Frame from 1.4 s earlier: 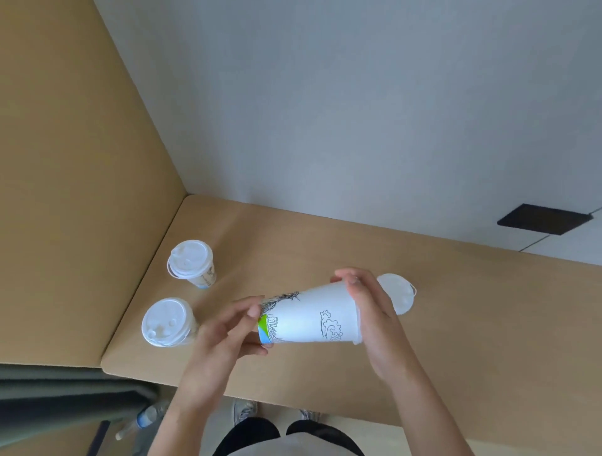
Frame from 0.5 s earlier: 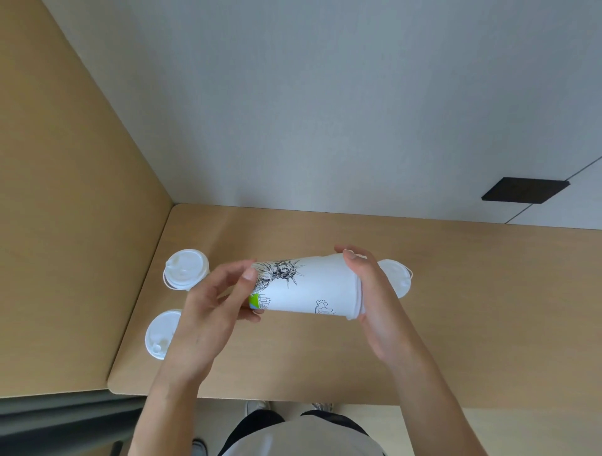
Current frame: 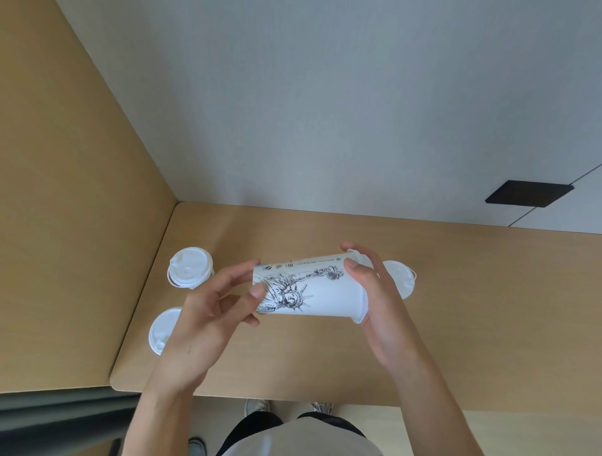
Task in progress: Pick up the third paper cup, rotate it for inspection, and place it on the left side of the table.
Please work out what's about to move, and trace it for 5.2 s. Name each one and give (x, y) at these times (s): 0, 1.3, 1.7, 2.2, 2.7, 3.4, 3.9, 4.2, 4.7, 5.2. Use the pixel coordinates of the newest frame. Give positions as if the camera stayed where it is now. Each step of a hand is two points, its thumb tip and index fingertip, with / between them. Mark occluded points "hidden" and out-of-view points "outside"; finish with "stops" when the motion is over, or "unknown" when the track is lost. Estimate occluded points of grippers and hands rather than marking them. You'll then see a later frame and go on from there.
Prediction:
white printed paper cup with lid: (310, 287) (317, 288) (317, 288) (320, 288) (322, 289) (322, 290) (375, 291) (378, 287) (357, 260) (288, 261)
left hand: (264, 284)/(263, 265) (272, 280)/(270, 267) (269, 286)/(271, 268) (266, 270)/(274, 268) (269, 292)/(270, 265) (282, 291)/(274, 262) (404, 327)/(401, 258) (404, 316)/(397, 256) (384, 282)/(382, 260) (280, 272)/(281, 260)
right hand: (341, 266)/(336, 245) (344, 270)/(340, 246) (350, 270)/(344, 245) (351, 271)/(346, 246) (356, 271)/(351, 242) (358, 274)/(353, 246) unknown

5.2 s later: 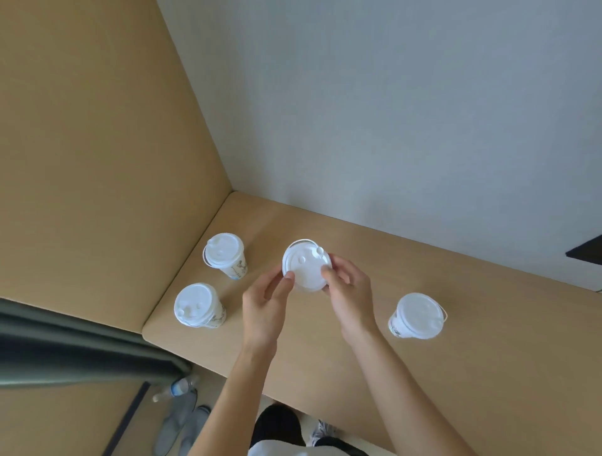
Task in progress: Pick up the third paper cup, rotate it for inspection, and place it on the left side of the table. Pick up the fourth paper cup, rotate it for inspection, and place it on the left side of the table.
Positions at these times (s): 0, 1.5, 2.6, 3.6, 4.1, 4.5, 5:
white printed paper cup with lid: (307, 267) (276, 261) stops
white printed paper cup with lid: (417, 317) (417, 317) (413, 346) (396, 352) (396, 346) (398, 345) (387, 347)
left hand: (290, 275)/(295, 264) (324, 289)/(326, 294) (388, 308)/(386, 322) (424, 319)/(398, 317) (366, 307)/(383, 322) (379, 311)/(391, 321) (355, 333)/(372, 341)
right hand: (323, 270)/(315, 259) (344, 256)/(348, 245) (427, 325)/(418, 332) (423, 350)/(408, 352) (411, 329)/(395, 333) (423, 326)/(403, 329) (372, 340)/(376, 337)

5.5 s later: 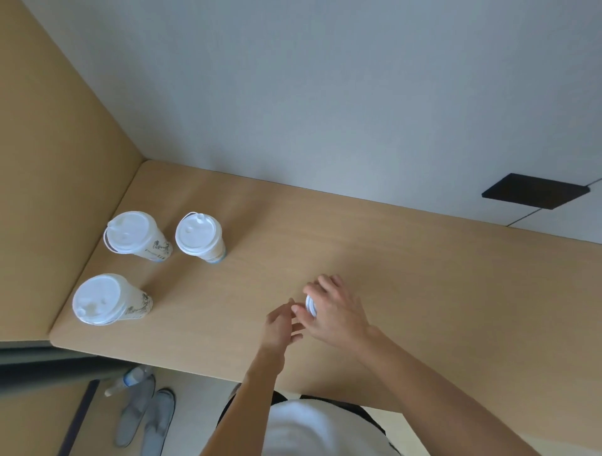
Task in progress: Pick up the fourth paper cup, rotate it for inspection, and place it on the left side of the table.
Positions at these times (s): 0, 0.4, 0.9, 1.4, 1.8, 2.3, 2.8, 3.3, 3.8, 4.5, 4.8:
white printed paper cup with lid: (316, 307) (340, 309) (346, 280) (340, 270) (338, 267) (345, 269) (341, 266) (341, 266) (344, 266) (348, 278) (343, 282)
left hand: (292, 304)/(309, 309) (296, 295)/(308, 298) (292, 254)/(296, 261) (284, 245)/(283, 243) (262, 247)/(283, 233) (268, 244)/(291, 238) (284, 252)/(287, 231) (268, 235)/(285, 244) (280, 246)/(290, 230) (278, 269)/(293, 241) (289, 267)/(291, 246)
right hand: (300, 308)/(314, 302) (360, 279)/(350, 290) (398, 236)/(364, 242) (391, 234)/(363, 223) (390, 243)/(364, 222) (395, 247)/(373, 221) (389, 247)/(370, 220) (390, 246)/(368, 219) (396, 247)/(374, 219) (401, 253)/(379, 224) (395, 257)/(376, 224)

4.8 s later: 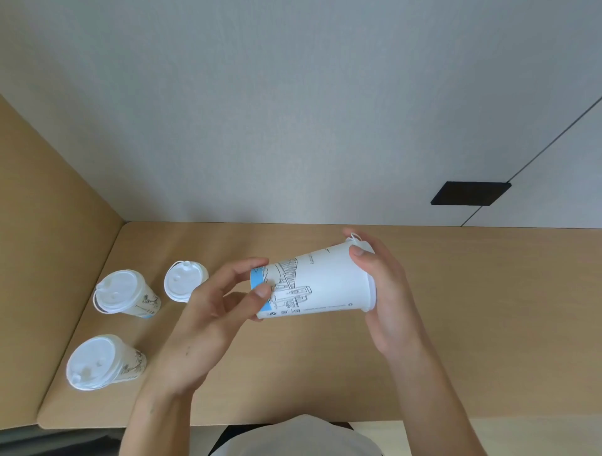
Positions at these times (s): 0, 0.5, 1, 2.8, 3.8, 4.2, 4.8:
white printed paper cup with lid: (313, 281) (303, 283) (293, 276) (273, 245) (269, 308) (195, 335) (167, 347)
left hand: (271, 282)/(271, 266) (256, 274)/(262, 271) (257, 290)/(251, 262) (229, 254)/(225, 213) (229, 314)/(250, 302) (162, 350)/(178, 333) (146, 355)/(154, 343)
right hand: (351, 256)/(336, 237) (338, 254)/(327, 238) (327, 249)/(317, 234) (326, 236)/(298, 220) (298, 305)/(291, 288) (222, 329)/(215, 313) (192, 348)/(184, 340)

